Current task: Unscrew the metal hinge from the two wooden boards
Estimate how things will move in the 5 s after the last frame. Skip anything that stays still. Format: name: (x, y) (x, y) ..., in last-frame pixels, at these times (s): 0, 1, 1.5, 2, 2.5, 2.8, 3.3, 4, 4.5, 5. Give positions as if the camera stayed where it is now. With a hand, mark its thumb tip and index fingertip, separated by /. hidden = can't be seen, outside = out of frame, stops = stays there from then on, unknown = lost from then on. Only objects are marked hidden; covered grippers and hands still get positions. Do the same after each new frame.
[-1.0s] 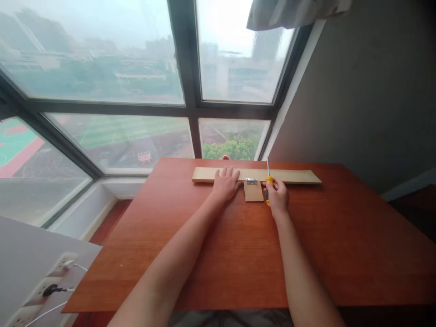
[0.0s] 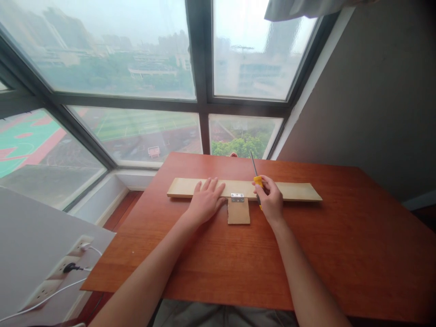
yellow and black screwdriver: (258, 182) (257, 179) (272, 172) (268, 179) (267, 179) (268, 180) (269, 181) (270, 181) (268, 181) (262, 182)
left hand: (223, 197)/(224, 185) (223, 201)/(222, 185) (223, 204)/(226, 188) (224, 208)/(228, 191) (223, 206)/(228, 191) (223, 198)/(223, 202) (234, 210)/(225, 206) (238, 211)/(236, 204) stops
right hand: (256, 184)/(258, 177) (258, 188)/(257, 177) (282, 171)/(293, 159) (273, 166)/(276, 163) (269, 170)/(274, 165) (270, 171)/(275, 167) (270, 172)/(276, 167) (273, 171)/(278, 168) (271, 172)/(276, 169) (262, 174)/(268, 166)

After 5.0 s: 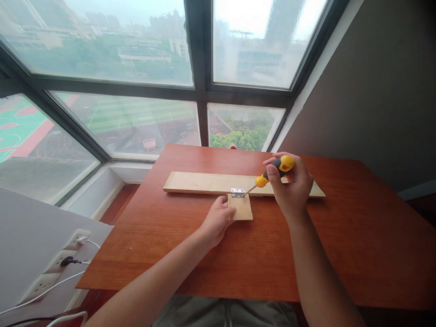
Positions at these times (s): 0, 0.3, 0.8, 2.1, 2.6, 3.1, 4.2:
yellow and black screwdriver: (268, 175) (264, 174) (259, 171) stops
left hand: (239, 208)/(235, 196) (240, 209)/(237, 199) (240, 209)/(237, 198) (241, 211)/(242, 201) stops
right hand: (268, 167)/(274, 158) (269, 173)/(267, 145) (264, 167)/(260, 154) (260, 166)/(259, 152) (263, 168)/(259, 148) (260, 165)/(260, 149) (266, 167)/(262, 152)

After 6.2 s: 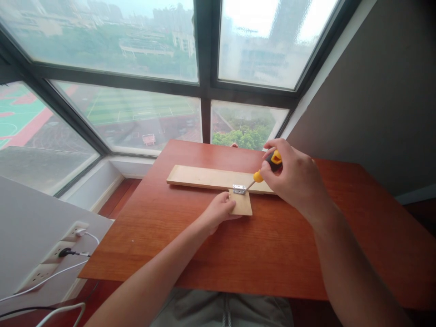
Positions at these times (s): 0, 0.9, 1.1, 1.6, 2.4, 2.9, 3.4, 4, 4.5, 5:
yellow and black screwdriver: (263, 171) (262, 169) (264, 170) (263, 169) (261, 168) (262, 169) (268, 167) (256, 170) (254, 171) (252, 170)
right hand: (267, 164)/(264, 149) (264, 165)/(261, 147) (267, 160)/(265, 151) (268, 167)/(262, 146) (268, 168)/(261, 148) (264, 162)/(265, 148) (275, 162)/(270, 149) (263, 166)/(259, 154) (257, 162)/(256, 158) (253, 162)/(251, 156)

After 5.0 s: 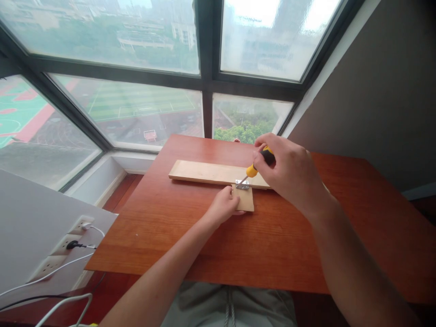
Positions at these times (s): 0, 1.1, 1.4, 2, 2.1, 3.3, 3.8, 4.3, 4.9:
right hand: (258, 156)/(256, 150) (258, 153)/(259, 146) (256, 156)/(258, 144) (259, 154)/(260, 147) (260, 154)/(259, 147) (260, 159)/(257, 141) (256, 152)/(257, 147) (261, 152)/(255, 144) (255, 154)/(254, 142)

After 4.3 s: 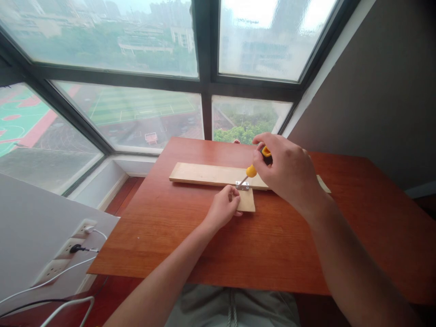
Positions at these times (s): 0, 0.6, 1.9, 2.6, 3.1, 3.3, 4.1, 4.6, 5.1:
right hand: (259, 154)/(253, 145) (254, 155)/(253, 144) (254, 152)/(255, 145) (250, 158)/(249, 143) (249, 155)/(253, 143) (257, 160)/(251, 145) (254, 154)/(253, 148) (256, 156)/(251, 145) (257, 161)/(251, 145)

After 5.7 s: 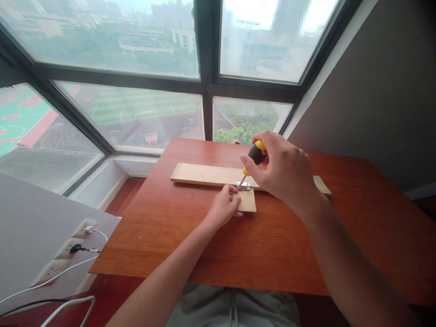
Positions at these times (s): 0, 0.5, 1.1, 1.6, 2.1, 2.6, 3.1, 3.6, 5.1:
yellow and black screwdriver: (251, 163) (263, 162) (270, 164) (267, 165) (266, 165) (261, 165) (266, 163) stops
right hand: (249, 158)/(253, 145) (267, 156)/(265, 137) (274, 158)/(273, 143) (265, 153)/(268, 147) (264, 154)/(266, 149) (265, 163)/(257, 147) (264, 151)/(267, 147) (264, 152)/(268, 146) (267, 157)/(264, 141)

